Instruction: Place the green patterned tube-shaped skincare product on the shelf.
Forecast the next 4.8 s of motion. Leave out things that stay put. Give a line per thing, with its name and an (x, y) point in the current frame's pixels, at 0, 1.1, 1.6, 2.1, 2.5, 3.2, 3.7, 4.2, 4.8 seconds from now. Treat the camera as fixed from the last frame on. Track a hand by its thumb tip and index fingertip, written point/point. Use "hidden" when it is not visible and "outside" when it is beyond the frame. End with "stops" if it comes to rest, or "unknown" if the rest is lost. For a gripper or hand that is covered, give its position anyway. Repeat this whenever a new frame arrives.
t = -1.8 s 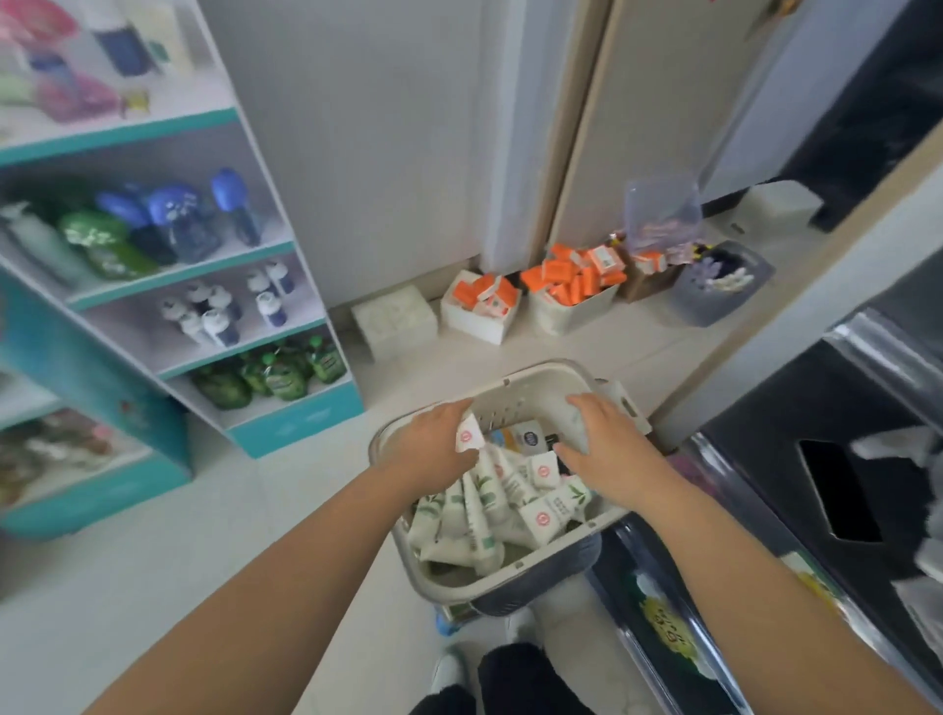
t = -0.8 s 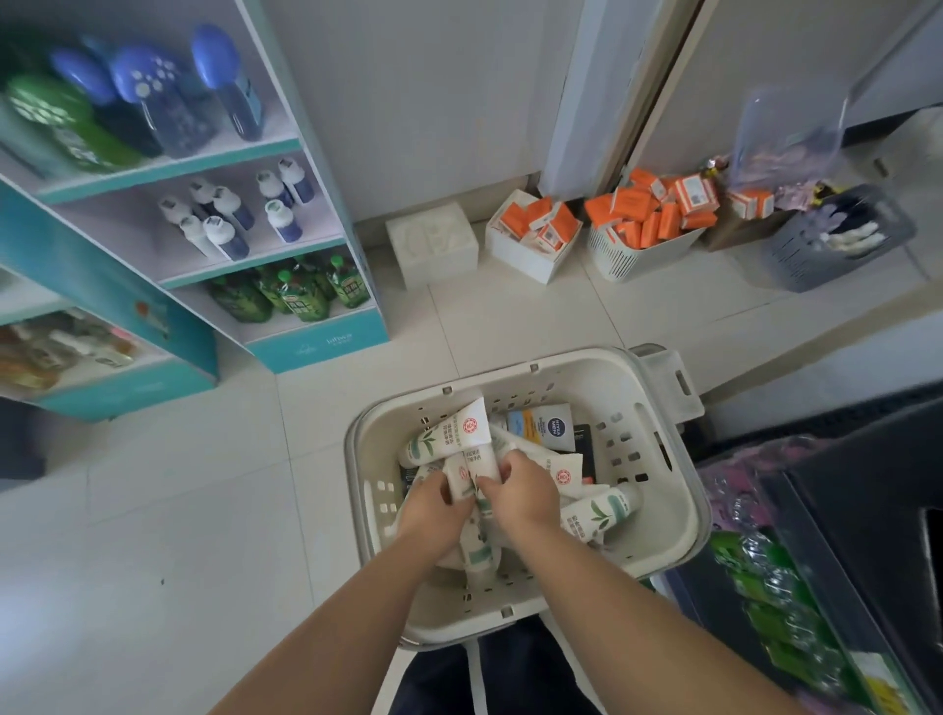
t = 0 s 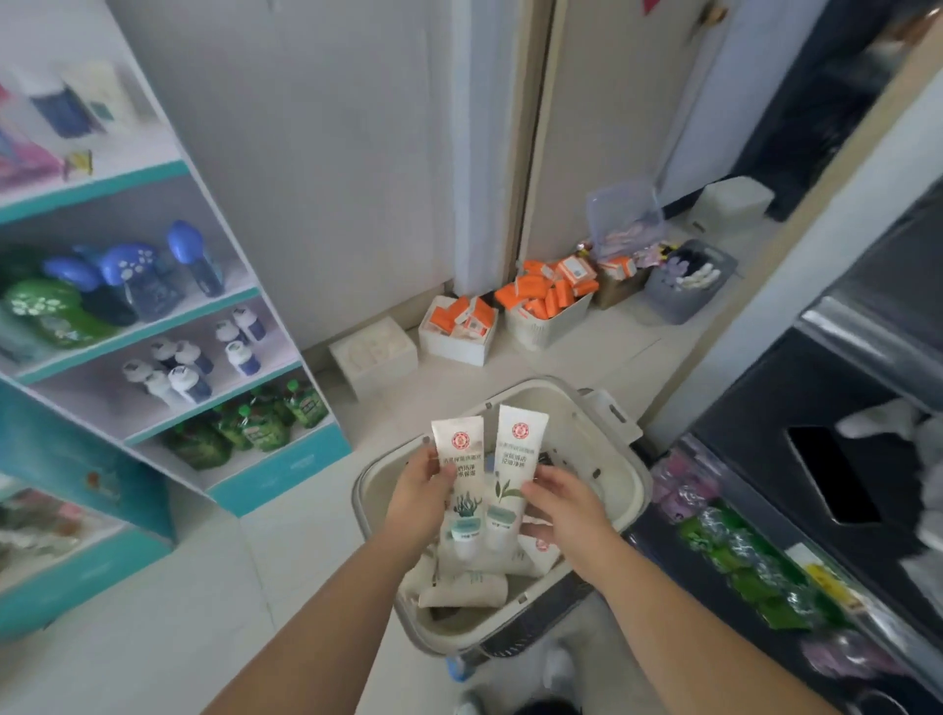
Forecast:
white tube with green aloe pattern: (463, 479) outside outside outside outside outside outside stops
white tube with green leaf pattern: (514, 472) hidden outside outside outside outside outside stops
left hand: (452, 466)/(458, 453) outside outside outside outside outside outside outside (686, 642)/(688, 522)

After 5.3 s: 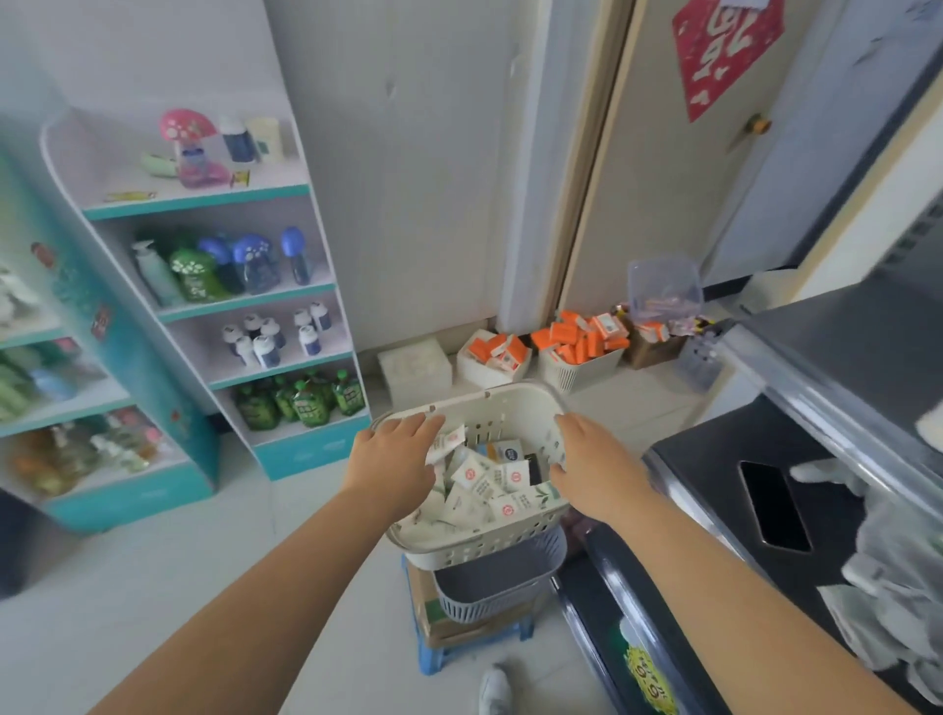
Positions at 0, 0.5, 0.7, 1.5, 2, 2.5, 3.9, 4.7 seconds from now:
white tube with green leaf pattern: hidden hidden hidden (501, 483) (545, 399) (772, 436) outside outside
white tube with green leaf pattern: (519, 503) (519, 503) (519, 503) (524, 471) (594, 424) (820, 487) outside outside
left hand: (431, 457)/(441, 406) (449, 488)/(453, 456) (447, 488)/(455, 463) (480, 462)/(480, 460) (551, 365)/(554, 369) (809, 369)/(815, 373) outside outside
right hand: (553, 459)/(556, 417) (553, 474)/(553, 453) (551, 482)/(553, 480) (531, 482)/(539, 475) (588, 436)/(594, 414) (807, 497)/(825, 467) outside outside

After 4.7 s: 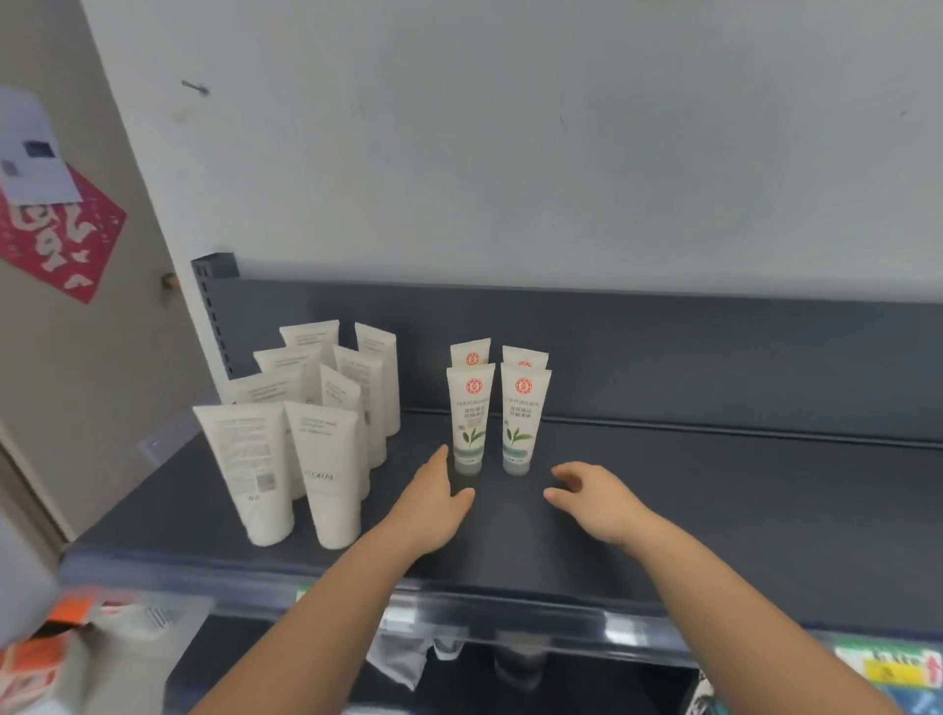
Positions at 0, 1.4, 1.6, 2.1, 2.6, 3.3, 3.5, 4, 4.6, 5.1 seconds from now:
white tube with green leaf pattern: outside outside outside outside outside outside outside outside (281, 627) (475, 497)
white tube with green leaf pattern: hidden outside outside outside outside outside outside outside (310, 669) (529, 506)
left hand: (474, 485)/(443, 437) outside outside outside outside outside outside outside (282, 599)/(288, 573) (483, 491)/(473, 455)
right hand: (546, 494)/(554, 468) outside outside outside outside outside outside (28, 688)/(36, 696) (342, 553)/(340, 561) (521, 437)/(525, 437)

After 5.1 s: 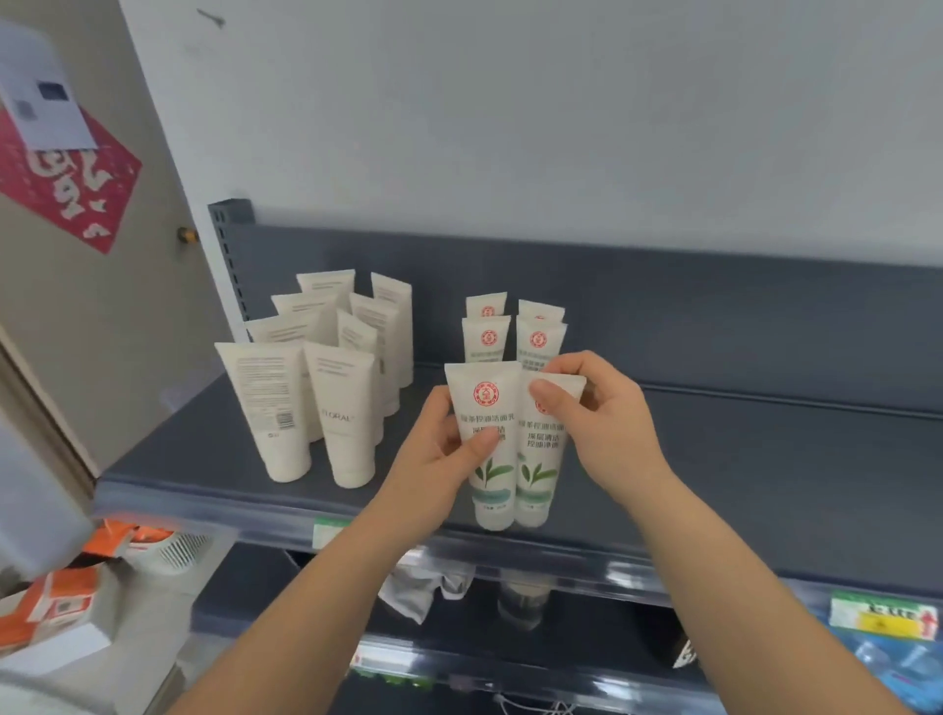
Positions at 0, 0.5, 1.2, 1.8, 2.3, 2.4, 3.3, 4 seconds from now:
white tube with green leaf pattern: (488, 441) (479, 428) (474, 390) (473, 371) stops
white tube with green leaf pattern: (542, 447) (530, 434) (537, 395) (539, 374) stops
left hand: (495, 434)/(486, 401) (478, 469)/(481, 428) (488, 442)/(469, 401) (351, 529)/(336, 477) outside outside outside outside
right hand: (536, 383)/(540, 383) (509, 451)/(516, 409) (515, 445)/(538, 418) (410, 526)/(433, 481) (52, 642)/(98, 570) outside/(17, 594) outside outside

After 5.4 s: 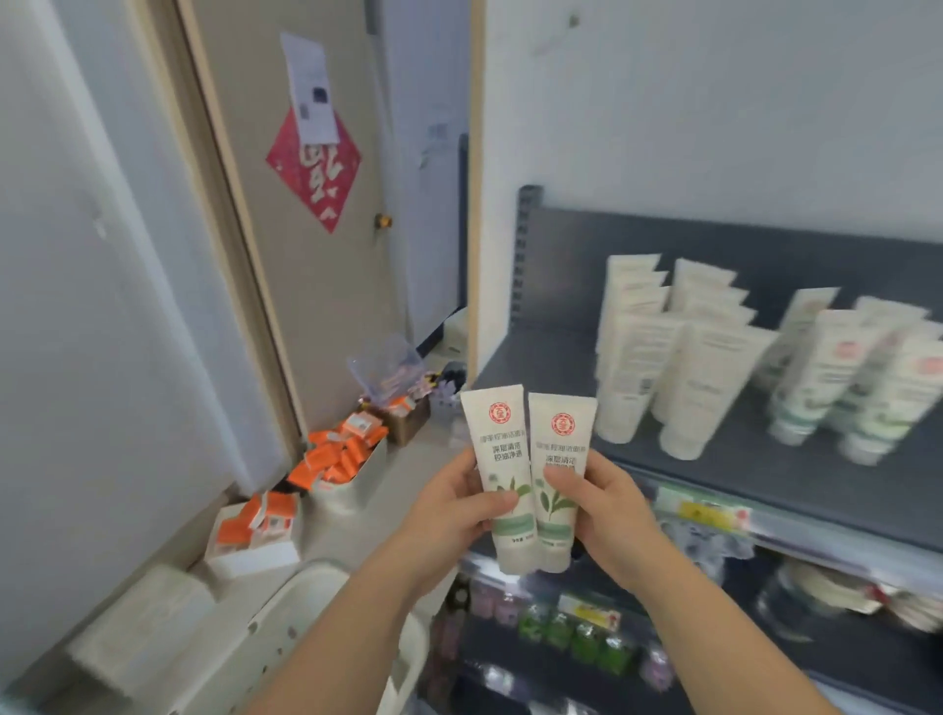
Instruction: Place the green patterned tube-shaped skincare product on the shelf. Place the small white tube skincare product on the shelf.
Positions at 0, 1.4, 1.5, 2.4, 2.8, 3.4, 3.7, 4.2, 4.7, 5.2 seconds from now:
white tube with green leaf pattern: (504, 475) (840, 416) stops
white tube with green leaf pattern: (558, 478) (919, 433) (919, 432) (912, 426) stops
small white tube: outside outside outside outside outside outside outside outside outside (336, 659)
left hand: (516, 503)/(516, 449) (829, 443)/(817, 396) (823, 443)/(817, 396) (710, 515)/(707, 453) (502, 533)/(477, 465) (236, 647)/(212, 580) outside/(204, 664) outside outside outside
right hand: (546, 475)/(534, 452) (906, 440)/(918, 406) (909, 437)/(917, 406) (811, 512)/(776, 453) (563, 516)/(550, 444) (277, 608)/(286, 539) (291, 648)/(282, 592) outside/(359, 695) (338, 708)/(342, 696) (354, 629)/(348, 621)

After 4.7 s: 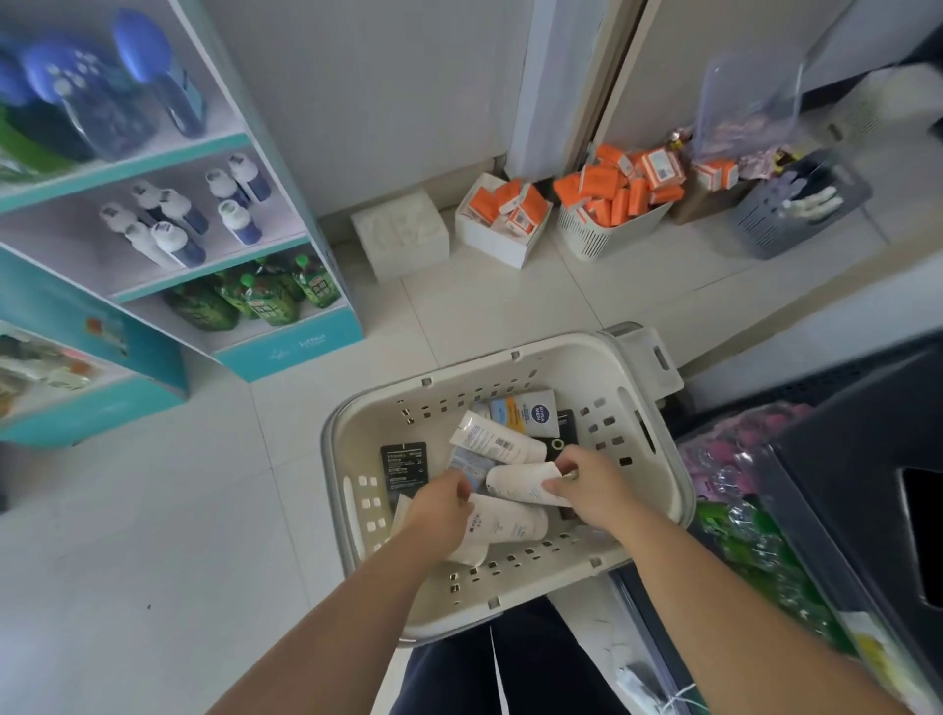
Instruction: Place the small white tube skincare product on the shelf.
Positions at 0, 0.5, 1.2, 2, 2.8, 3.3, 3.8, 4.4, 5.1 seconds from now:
small white tube: (504, 520) (498, 496) outside hidden hidden hidden hidden hidden hidden
small white tube: (529, 482) (576, 453) outside hidden hidden hidden hidden hidden hidden
left hand: (464, 498)/(466, 494) (487, 473)/(494, 458) outside unknown
right hand: (547, 479)/(552, 470) (615, 449)/(608, 431) outside unknown

